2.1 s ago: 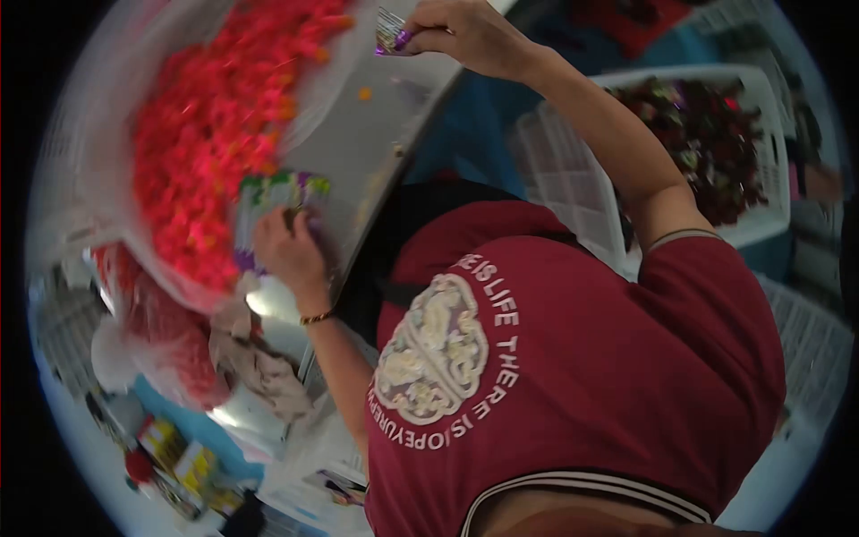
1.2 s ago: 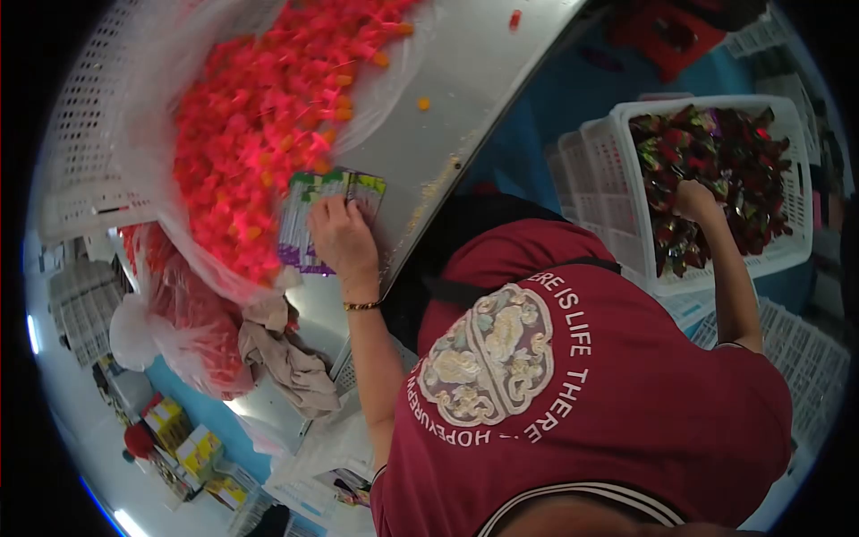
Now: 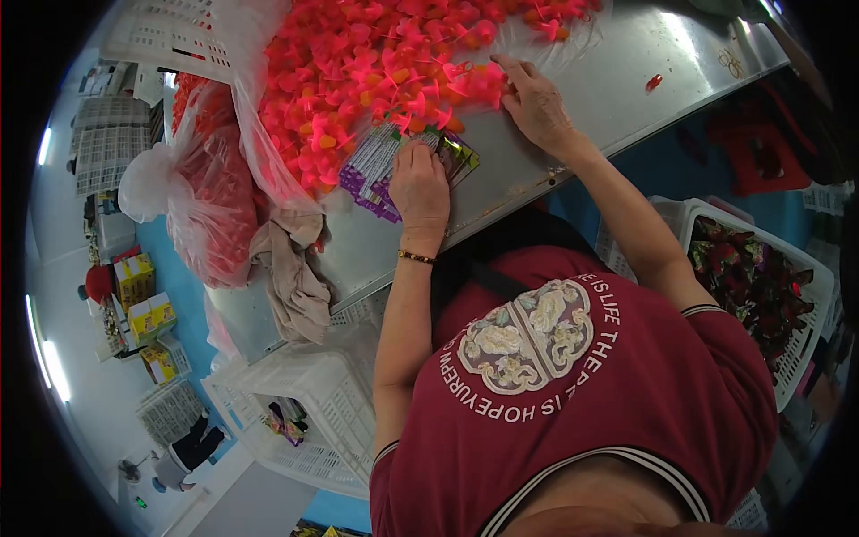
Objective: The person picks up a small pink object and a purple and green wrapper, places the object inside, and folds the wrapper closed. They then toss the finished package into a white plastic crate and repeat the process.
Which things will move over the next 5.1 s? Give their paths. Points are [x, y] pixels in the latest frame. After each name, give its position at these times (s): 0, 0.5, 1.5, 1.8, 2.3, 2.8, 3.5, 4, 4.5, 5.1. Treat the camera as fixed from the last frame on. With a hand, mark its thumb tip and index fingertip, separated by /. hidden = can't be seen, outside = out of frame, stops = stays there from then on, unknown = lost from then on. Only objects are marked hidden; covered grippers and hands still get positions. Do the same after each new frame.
small pink pacifier-shaped candy: hidden [487, 103] [449, 125] [471, 128] [452, 135] [457, 138] [453, 144] [454, 149] [455, 150] hidden
right hand: [508, 92]/[493, 59] [497, 113]/[488, 73] [461, 131]/[457, 118] [487, 130]/[482, 116] [467, 144]/[467, 132] [471, 148]/[473, 136] [477, 143]/[465, 130] [468, 139]/[459, 127] [466, 137]/[446, 120] [450, 142]/[439, 146]

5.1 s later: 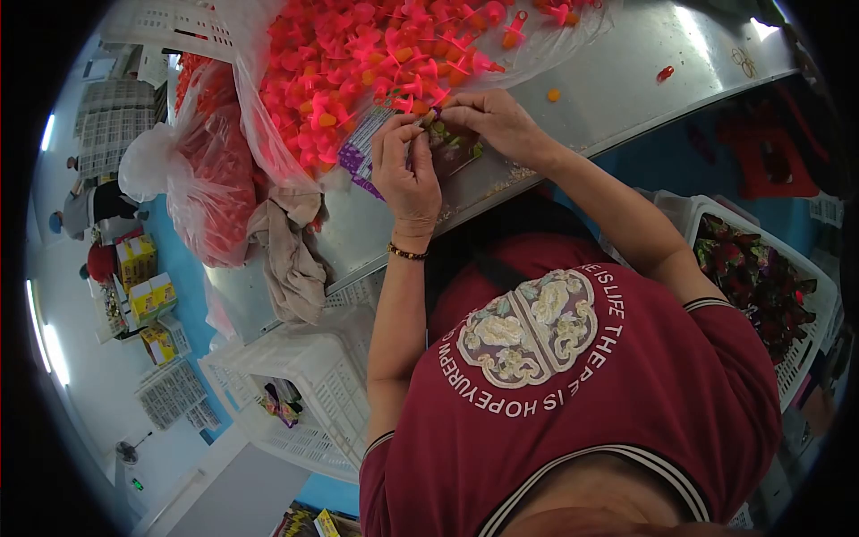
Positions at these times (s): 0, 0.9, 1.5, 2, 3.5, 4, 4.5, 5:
purple and green wrapper: [450, 148] [602, 116] hidden hidden hidden hidden hidden hidden
left hand: [424, 133]/[420, 130] [432, 87]/[412, 73] [446, 156]/[438, 137] [448, 157]/[440, 142] [430, 141]/[428, 136] [432, 142]/[430, 139] [433, 140]/[433, 138] [428, 140]/[426, 140]
right hand: [451, 121]/[440, 126] [635, 105]/[632, 103] [740, 334]/[740, 335] [668, 155]/[673, 150] [480, 125]/[485, 125] [484, 128]/[483, 125] [466, 131]/[466, 126] [468, 126]/[473, 119]

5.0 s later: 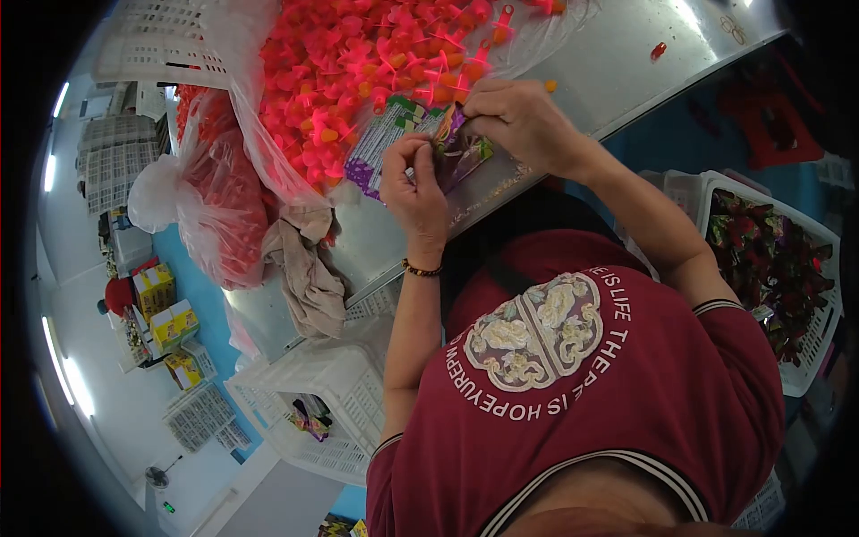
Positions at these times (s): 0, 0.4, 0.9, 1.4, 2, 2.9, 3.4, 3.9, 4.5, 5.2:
purple and green wrapper: [458, 148] [564, 94] hidden hidden hidden hidden hidden hidden hidden hidden
purple and green wrapper: hidden hidden hidden [460, 144] [461, 143] [460, 147] [457, 149] [472, 149] [676, 118] hidden
small pink pacifier-shaped candy: hidden hidden hidden hidden [475, 57] [467, 128] hidden hidden hidden hidden
left hand: [430, 145]/[428, 145] [455, 154]/[443, 138] [461, 153]/[445, 142] [460, 150]/[453, 143] [450, 141]/[445, 141] [436, 141]/[433, 140] [438, 141]/[434, 138] [411, 139]/[409, 136] [454, 151]/[443, 135] [449, 143]/[440, 136]
right hand: [468, 126]/[471, 118] [590, 57]/[591, 51] [798, 272]/[802, 265] [761, 246]/[761, 251] [491, 56]/[481, 45] [489, 122]/[491, 121] [461, 129]/[460, 122] [508, 103]/[509, 99] [691, 114]/[694, 102] [769, 238]/[769, 240]

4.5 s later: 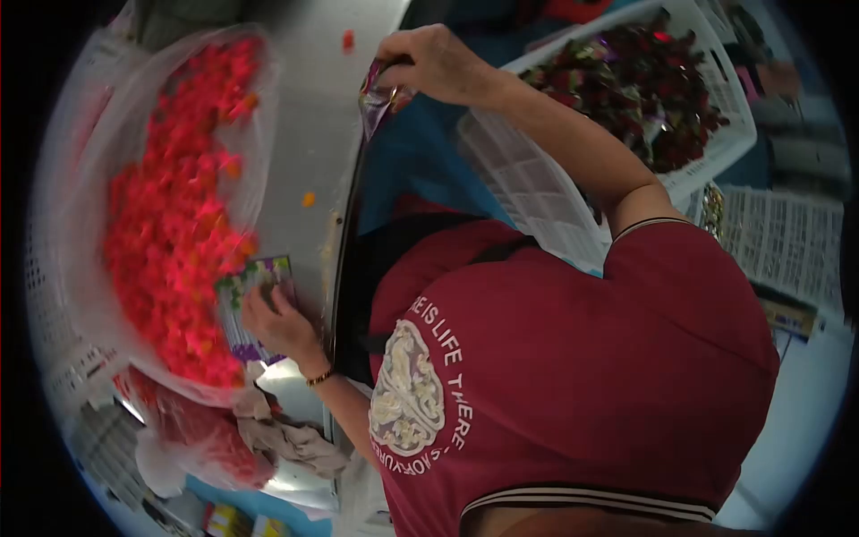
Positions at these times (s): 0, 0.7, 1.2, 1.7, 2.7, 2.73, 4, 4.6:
small pink pacifier-shaped candy: hidden hidden [228, 168] [253, 216] [256, 263] [255, 262] [266, 267] hidden
left hand: [275, 288]/[259, 284] [268, 286]/[258, 289] [269, 286]/[262, 287] [271, 283]/[265, 281] [258, 294]/[254, 294] [258, 293]/[254, 293] [261, 297]/[257, 297] [258, 302]/[253, 301]
right hand: [383, 79]/[378, 65] [595, 66]/[596, 68] [220, 152]/[210, 154] [267, 198]/[260, 196] [273, 252]/[259, 246] [272, 252]/[258, 246] [277, 250]/[267, 249] [267, 275]/[245, 270]

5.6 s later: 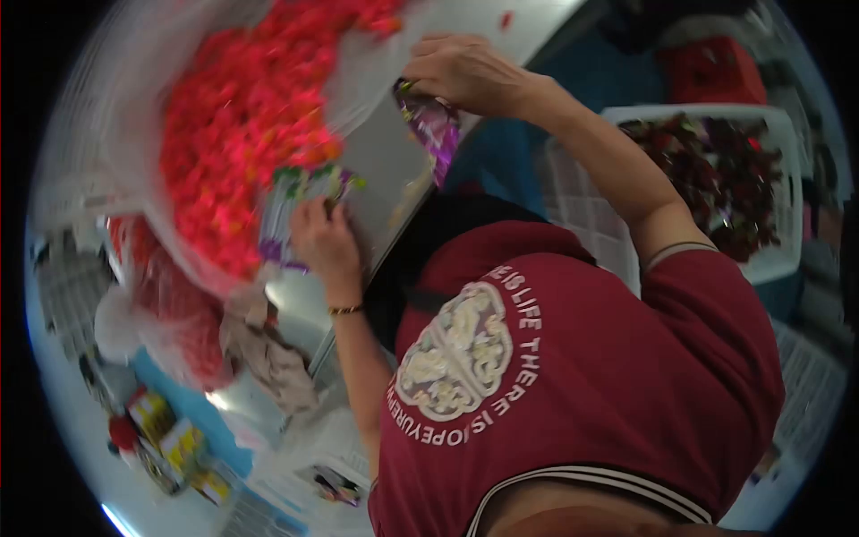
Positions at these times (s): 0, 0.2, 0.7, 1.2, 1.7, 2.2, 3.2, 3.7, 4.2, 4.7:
purple and green wrapper: [431, 128] [568, 89] hidden hidden hidden hidden hidden hidden hidden hidden
purple and green wrapper: hidden hidden hidden [335, 187] [332, 185] [334, 190] [332, 196] [329, 194] [322, 203] [353, 177]
small pink pacifier-shaped candy: hidden hidden hidden hidden [327, 128] [333, 165] [335, 180] hidden hidden hidden
left hand: [337, 209]/[324, 200] [333, 204]/[320, 193] [342, 191]/[335, 190] [329, 190]/[324, 188] [326, 188]/[321, 187] [318, 192]/[316, 194] [320, 200]/[315, 197] [313, 199]/[309, 199] [300, 201]/[300, 200] [316, 215]/[311, 212]
right hand: [419, 90]/[420, 81] [589, 70]/[592, 67] [704, 153]/[703, 153] [442, 92]/[433, 85] [350, 118]/[345, 115] [354, 163]/[358, 155] [347, 175]/[351, 170] [330, 171]/[330, 166] [319, 179]/[313, 170] [343, 115]/[337, 111]

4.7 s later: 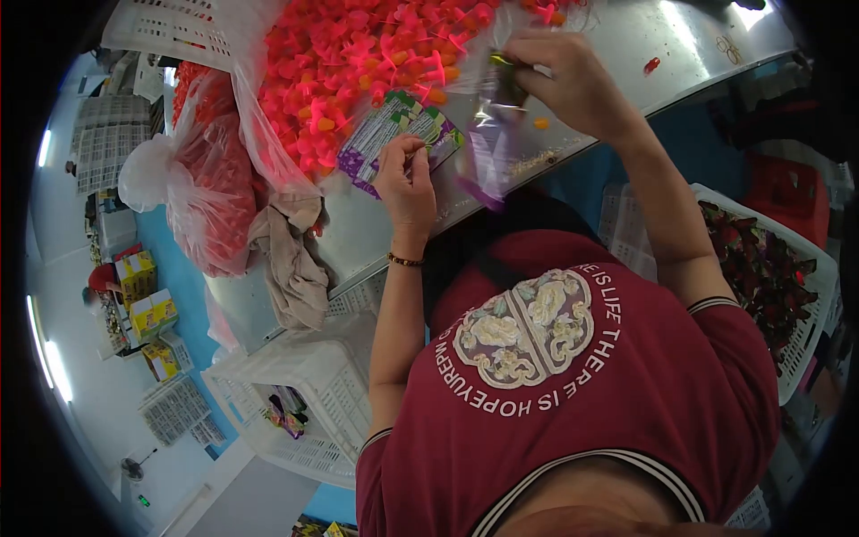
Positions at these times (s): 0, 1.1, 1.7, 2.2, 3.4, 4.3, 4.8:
purple and green wrapper: [493, 132] [538, 93] hidden hidden hidden hidden hidden
small pink pacifier-shaped candy: hidden hidden hidden hidden [474, 61] [446, 120] [451, 124]
left hand: [420, 149]/[418, 144] [427, 150]/[413, 133] [436, 158]/[422, 142] [436, 150]/[421, 145] [431, 133]/[427, 129] [417, 137]/[413, 135] [422, 141]/[418, 139]
right hand: [512, 73]/[506, 67] [545, 64]/[539, 56] [773, 275]/[777, 271] [734, 323]/[737, 322] [495, 62]/[493, 56] [465, 112]/[460, 106] [466, 113]/[465, 110]

